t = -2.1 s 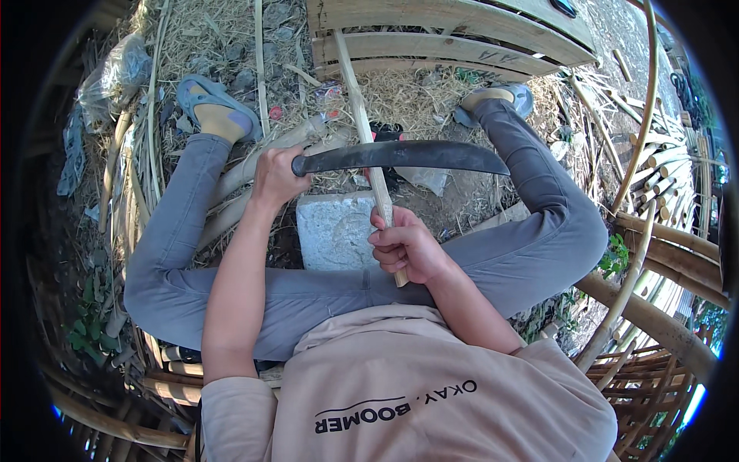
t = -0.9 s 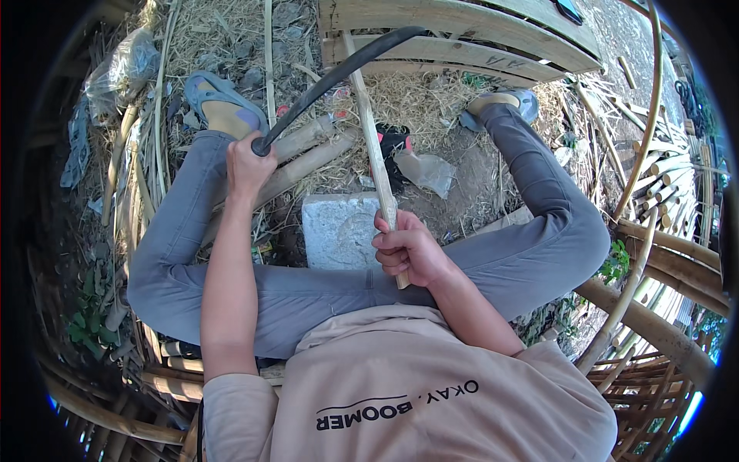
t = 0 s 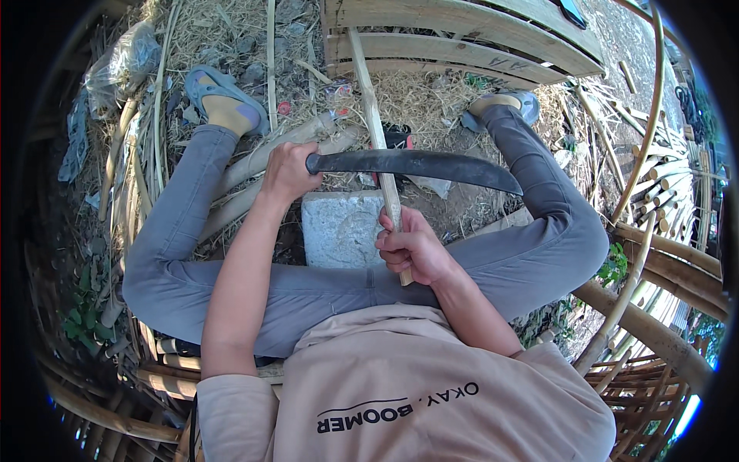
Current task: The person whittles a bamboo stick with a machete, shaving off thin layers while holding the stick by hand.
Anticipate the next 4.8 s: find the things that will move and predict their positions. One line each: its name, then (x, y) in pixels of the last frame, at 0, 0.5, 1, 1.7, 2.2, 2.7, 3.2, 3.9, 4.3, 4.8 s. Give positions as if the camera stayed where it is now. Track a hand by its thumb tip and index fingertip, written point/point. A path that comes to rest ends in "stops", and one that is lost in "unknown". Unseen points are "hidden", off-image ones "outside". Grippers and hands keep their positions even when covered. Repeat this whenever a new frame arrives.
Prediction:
dark curved machete: (404, 162) (370, 109) (406, 158) (401, 168) (368, 109) (398, 153) (404, 159) (397, 166) (373, 104) (393, 159)
left hand: (316, 166)/(314, 157) (297, 152)/(291, 145) (315, 161)/(311, 153) (311, 166)/(308, 156) (291, 147)/(284, 140) (307, 158)/(303, 147) (317, 161)/(313, 152) (309, 160)/(306, 151) (293, 139)/(288, 133) (306, 158)/(301, 150)

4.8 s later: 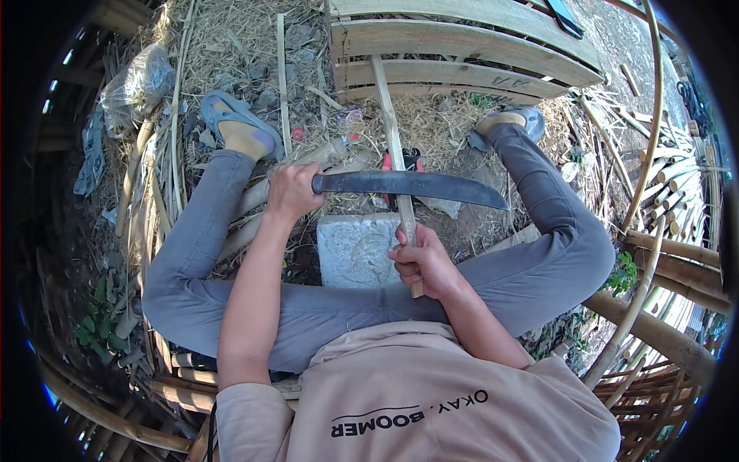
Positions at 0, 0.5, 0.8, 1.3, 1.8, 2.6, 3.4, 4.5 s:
dark curved machete: (402, 182) (385, 142) (402, 177) (409, 179) (406, 179) (406, 196) (365, 110) (359, 137)
left hand: (319, 183)/(314, 177) (306, 173)/(301, 168) (319, 185)/(316, 181) (328, 192)/(324, 185) (323, 183)/(321, 172) (320, 193)/(317, 183) (294, 156)/(288, 152) (296, 173)/(292, 168)

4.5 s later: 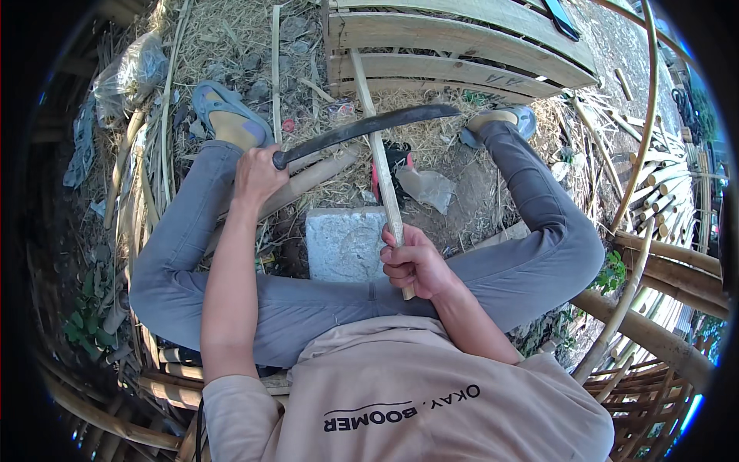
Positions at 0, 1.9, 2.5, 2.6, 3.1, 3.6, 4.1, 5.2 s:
dark curved machete: (352, 129) (393, 157) (398, 167) (401, 156) (318, 84) (311, 88) (315, 98) (324, 108)
pale split bamboo stick: (383, 173) (391, 172) (386, 165) (384, 171) (370, 158) (356, 155) (355, 152) (349, 146)
left hand: (288, 164)/(284, 159) (310, 178)/(306, 174) (310, 173)/(306, 169) (317, 175)/(308, 178) (351, 212)/(338, 220) (359, 219)/(352, 211) (373, 226)/(357, 215) (354, 233)/(344, 236)
right hand: (386, 259)/(397, 241) (382, 251)/(396, 236) (377, 249)/(388, 234) (373, 248)/(381, 231) (344, 272)/(346, 213) (337, 272)/(327, 224) (335, 274)/(328, 216) (703, 198)/(689, 202)

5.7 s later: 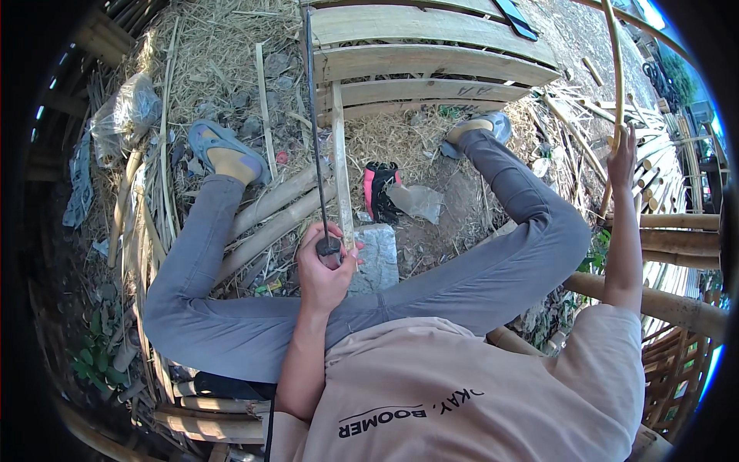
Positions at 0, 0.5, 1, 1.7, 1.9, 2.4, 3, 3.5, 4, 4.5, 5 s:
dark curved machete: (315, 144) (313, 141) (341, 150) (348, 158) (345, 162) (345, 172) (333, 211) (377, 132) (385, 126) (345, 177) (344, 186)
pale split bamboo stick: (342, 171) (339, 170) (348, 183) (343, 175) (342, 173) (341, 178) (356, 186) (340, 184) (333, 188) (333, 190) (338, 198)
left hand: (353, 251)/(344, 247) (353, 251)/(347, 247) (362, 252)/(356, 243) (374, 249)/(363, 245) (375, 246)/(363, 245) (373, 244)/(361, 248) (325, 240)/(365, 243) (345, 236)/(348, 229) (331, 225)/(346, 229) (331, 224)/(345, 227) (339, 229)/(348, 235)
right hand: (615, 149)/(621, 126) (562, 282)/(566, 226) (485, 239)/(489, 202) (361, 306)/(354, 286) (361, 309)/(352, 288) (361, 307)/(350, 283) (389, 290)/(359, 270) (426, 287)/(386, 232) (428, 199)/(444, 204) (424, 209)/(436, 195) (424, 206)/(443, 194)

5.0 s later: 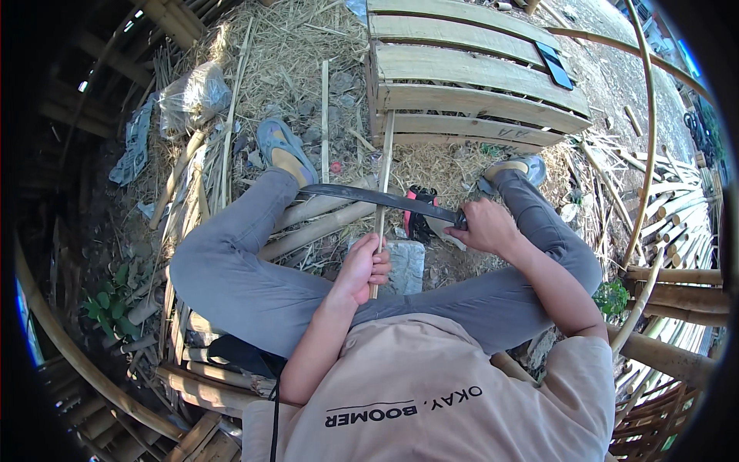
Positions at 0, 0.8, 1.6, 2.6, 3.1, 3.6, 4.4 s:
dark curved machete: (388, 200) (413, 179) (392, 211) (390, 200) (374, 213) (384, 190) (376, 202)
right hand: (453, 228)/(471, 221) (478, 208)/(480, 200) (463, 220)/(466, 210) (457, 216)/(461, 207) (447, 220)/(449, 212) (450, 211)/(456, 202) (447, 218)/(448, 207)

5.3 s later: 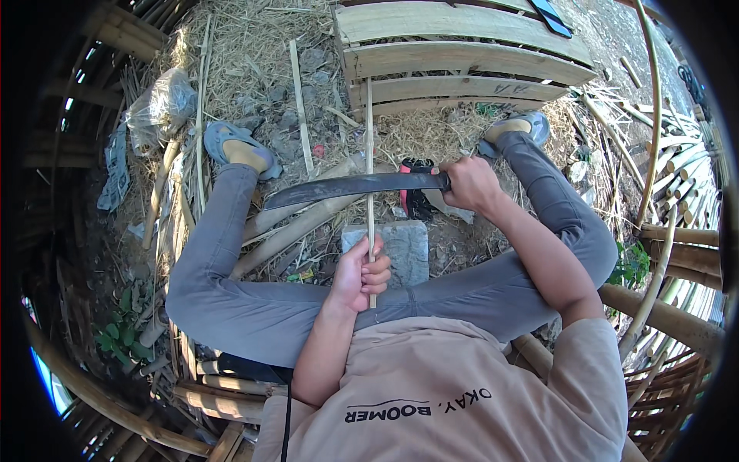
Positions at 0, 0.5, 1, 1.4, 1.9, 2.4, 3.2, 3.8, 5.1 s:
dark curved machete: (367, 182) (370, 177) (369, 174) (370, 182) (367, 183) (378, 167) (369, 164) (374, 165) (363, 164)
pale split bamboo stick: (371, 195) (372, 192) (373, 190) (375, 194) (372, 195) (377, 192) (383, 187) (387, 185) (371, 187)
right hand: (453, 188)/(449, 177) (452, 185)/(454, 172) (451, 187)/(453, 176) (453, 187)/(452, 176) (453, 193)/(452, 181) (479, 184)/(484, 176) (470, 176)/(473, 166) (471, 173)/(470, 165) (439, 162)/(454, 144)

